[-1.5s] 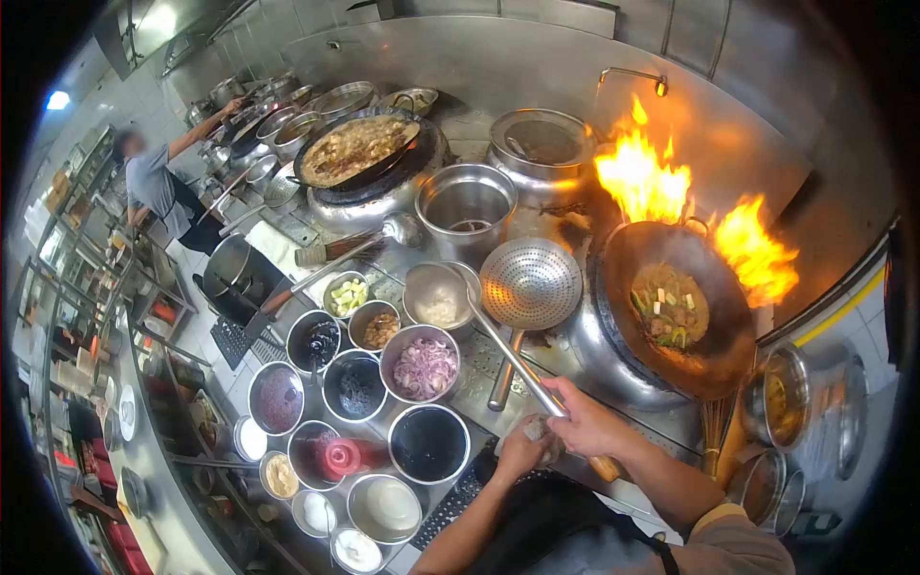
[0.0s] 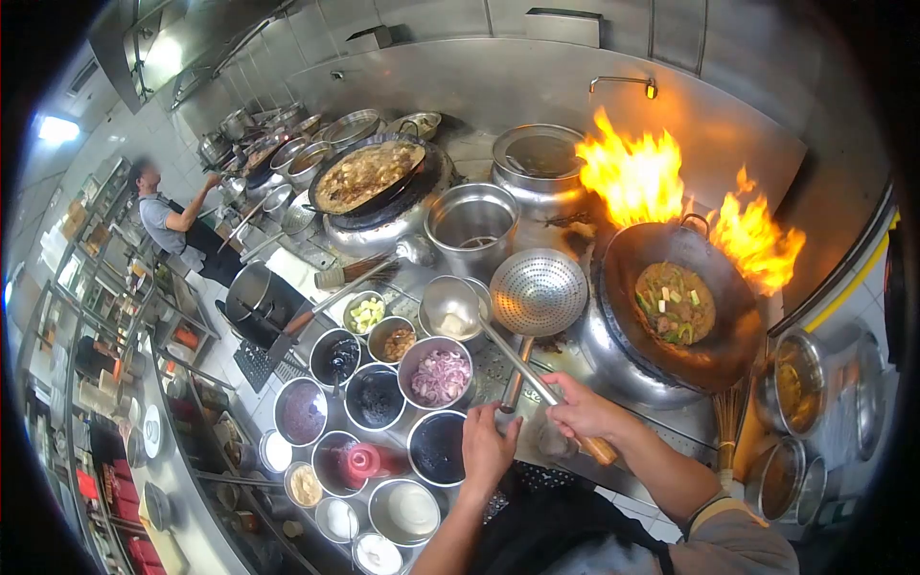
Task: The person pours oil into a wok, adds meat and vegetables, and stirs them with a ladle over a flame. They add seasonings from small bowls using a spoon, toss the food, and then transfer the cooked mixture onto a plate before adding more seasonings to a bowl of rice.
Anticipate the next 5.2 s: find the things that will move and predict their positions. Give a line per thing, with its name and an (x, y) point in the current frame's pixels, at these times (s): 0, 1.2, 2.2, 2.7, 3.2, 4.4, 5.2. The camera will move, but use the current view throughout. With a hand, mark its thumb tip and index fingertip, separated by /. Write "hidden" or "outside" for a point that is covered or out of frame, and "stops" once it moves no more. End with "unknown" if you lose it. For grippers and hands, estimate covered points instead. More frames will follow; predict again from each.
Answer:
long steel ladle with wooden handle: (523, 368) (740, 355) (589, 348) (522, 366) (624, 325) (747, 348) (753, 378)
small grey-white cloth: (555, 441) (555, 441) (556, 435) (557, 432) (584, 418) (642, 431) (657, 400)
left hand: (517, 417)/(498, 400) (694, 396)/(692, 383) (586, 406)/(568, 380) (567, 433)/(551, 417) (584, 413)/(591, 386) (655, 412)/(660, 406) (663, 382)/(671, 381)
right hand: (545, 410)/(539, 381) (758, 402)/(755, 370) (627, 409)/(617, 375) (548, 406)/(544, 375) (691, 393)/(671, 396) (788, 406)/(781, 379) (787, 432)/(782, 404)

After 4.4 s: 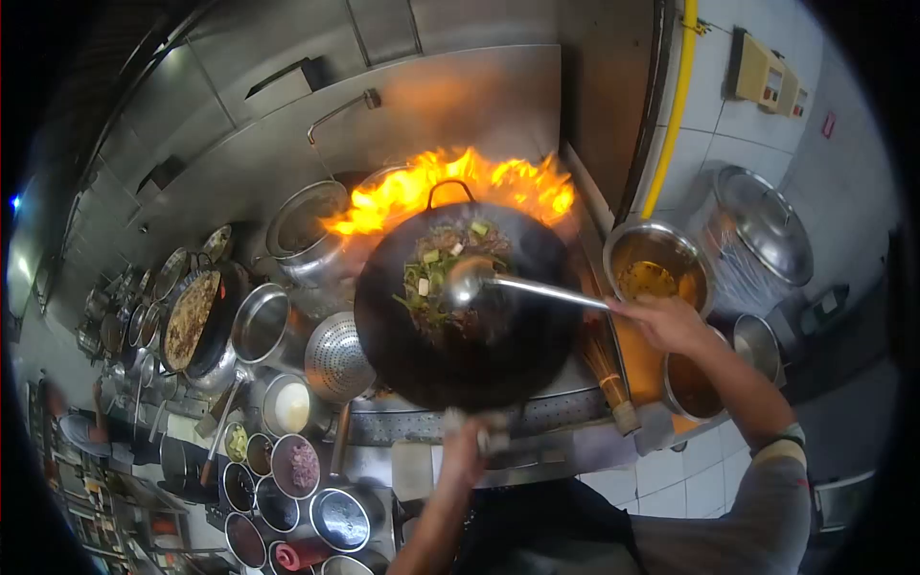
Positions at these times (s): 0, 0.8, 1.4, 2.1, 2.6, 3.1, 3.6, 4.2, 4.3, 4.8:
long steel ladle with wooden handle: (553, 293) (572, 322) (571, 332) (571, 337) (579, 371) (722, 432) (710, 443) (525, 339) (546, 368) (570, 323)
black wok with loop handles: (466, 308) (465, 309) (463, 308) (462, 332) (460, 323) (460, 288) (467, 296) (484, 289) (499, 292) (482, 297)
small grey-white cloth: (480, 433) (473, 404) (467, 407) (469, 467) (461, 457) (466, 394) (468, 393) (472, 395) (484, 397) (481, 398)
left hand: (482, 409)/(491, 398) (473, 380)/(486, 371) (465, 374)/(480, 375) (479, 437)/(481, 417) (464, 422)/(470, 409) (460, 356)/(468, 357) (456, 356)/(471, 361) (442, 355)/(469, 361) (453, 353)/(480, 361) (476, 370)/(491, 374)
right hand: (645, 316)/(618, 297) (654, 347)/(628, 324) (652, 366)/(629, 339) (654, 371)/(630, 343) (628, 419)/(617, 380) (703, 499)/(730, 451) (696, 509)/(721, 461) (533, 361)/(530, 334) (558, 392)/(554, 354) (629, 353)/(605, 327)

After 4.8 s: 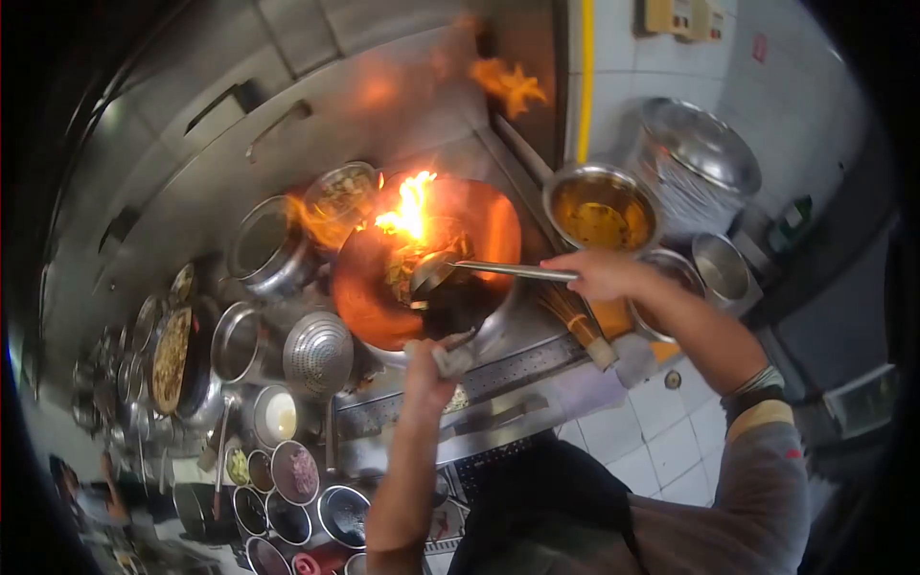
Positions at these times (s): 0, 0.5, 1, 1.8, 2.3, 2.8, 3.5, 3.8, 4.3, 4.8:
long steel ladle with wooden handle: (515, 270) (487, 266) (533, 217) outside outside hidden hidden hidden hidden outside
black wok with loop handles: (427, 266) (420, 270) (417, 266) outside outside outside outside outside outside outside
small grey-white cloth: (443, 358) (447, 374) (470, 373) outside outside outside outside outside outside outside
left hand: (436, 335)/(452, 337) (443, 360)/(450, 353) (463, 356)/(465, 351) outside outside outside outside outside outside outside
right hand: (579, 287)/(551, 268) (561, 282)/(535, 256) (553, 238)/(540, 223) outside/(424, 574) outside unknown

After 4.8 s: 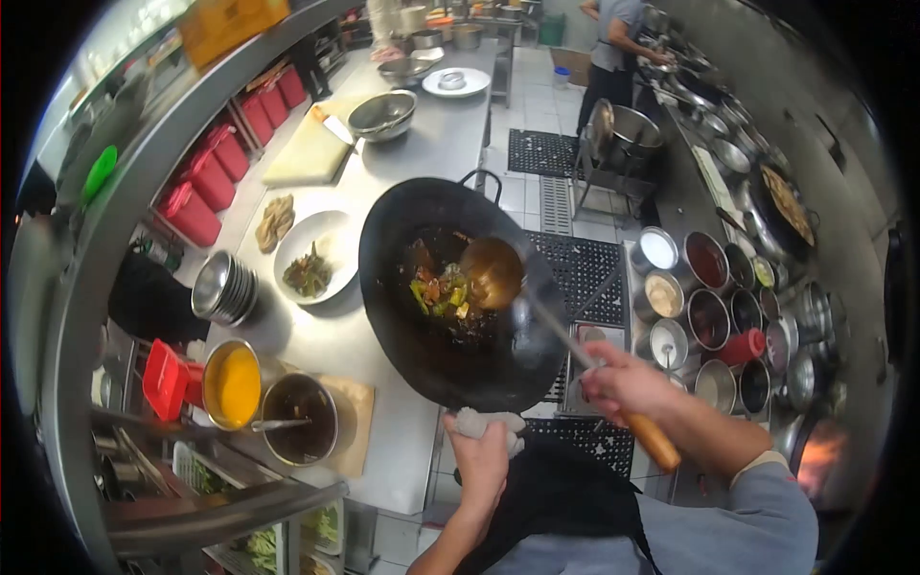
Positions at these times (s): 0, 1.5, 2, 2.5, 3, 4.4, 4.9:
long steel ladle with wooden handle: (566, 341) (572, 339) (384, 276) (356, 273) (354, 270) hidden hidden
black wok with loop handles: (463, 295) (502, 290) (485, 338) (475, 337) (468, 338) (808, 459) (811, 458)
small grey-white cloth: (489, 428) (506, 410) (486, 463) (490, 464) (486, 467) (802, 478) (806, 471)
left hand: (493, 419)/(482, 402) (511, 398)/(493, 385) (483, 443)/(488, 438) (489, 449)/(494, 442) (483, 450)/(491, 442) (803, 464)/(803, 469) (807, 473)/(802, 477)
right hand: (588, 370)/(578, 348) (593, 362)/(582, 348) (409, 296)/(392, 278) (392, 290)/(373, 265) (387, 290)/(372, 266) unknown

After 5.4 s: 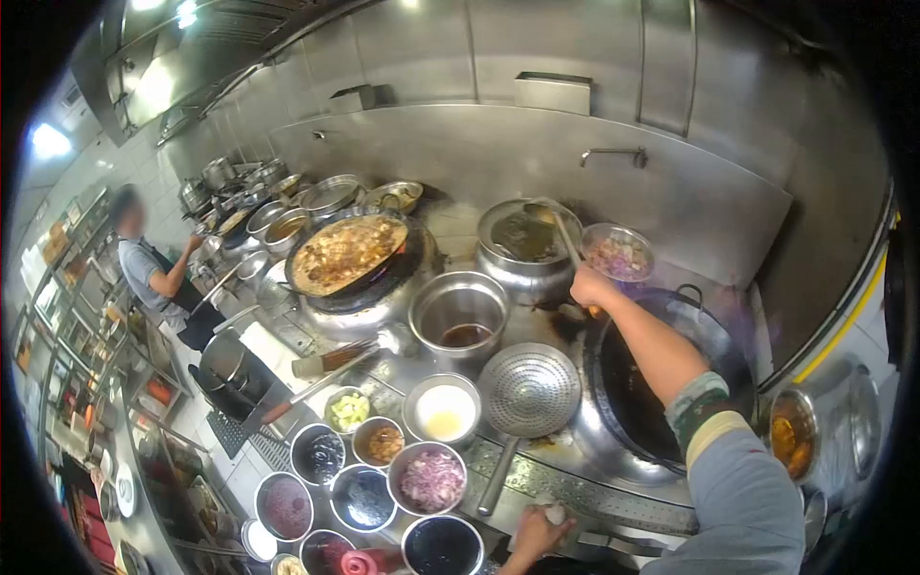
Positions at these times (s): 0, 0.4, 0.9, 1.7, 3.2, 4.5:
long steel ladle with wooden handle: (571, 250) (571, 238) (605, 253) (756, 367) (703, 335) (627, 419)
bamboo wok brush: (728, 504) (728, 504) (728, 504) (728, 504) hidden (776, 464)
left hand: (570, 515)/(549, 502) (573, 512)/(550, 492) (568, 512)/(539, 492) (691, 472)/(682, 471) (669, 463)/(665, 441) (604, 425)/(580, 426)
right hand: (553, 265)/(560, 269) (569, 267)/(569, 274) (639, 243)/(644, 247) (786, 405)/(778, 400) (760, 346)/(727, 338) (761, 504)/(770, 472)

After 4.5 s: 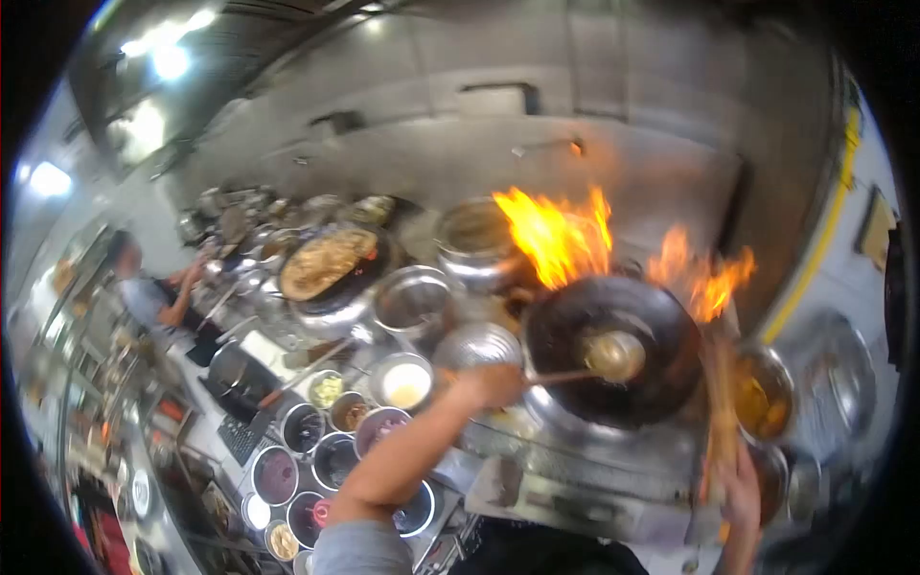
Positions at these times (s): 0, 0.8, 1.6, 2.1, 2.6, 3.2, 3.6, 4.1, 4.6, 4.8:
long steel ladle with wooden handle: (553, 378) (571, 353) (543, 361) (716, 410) (756, 394) (774, 393) (774, 393) (774, 393) (774, 393) hidden
bamboo wok brush: (719, 417) (657, 354) (708, 327) (831, 308) (641, 351) (628, 329) (606, 369) (669, 338) (614, 350) (683, 357)
left hand: (525, 381)/(508, 385) (563, 347)/(549, 337) (523, 422)/(510, 413) (734, 441)/(726, 428) (708, 509)/(718, 488) (633, 438)/(629, 421) (623, 428)/(616, 426) (627, 431)/(618, 426) stops
right hand: (714, 462)/(724, 429) (658, 383)/(657, 370) (714, 363)/(712, 347) (821, 366)/(825, 337) (654, 362)/(657, 356) (646, 347)/(646, 340) (635, 375)/(638, 366) (683, 358)/(684, 353) (639, 365)/(635, 353) (707, 357)/(704, 348)

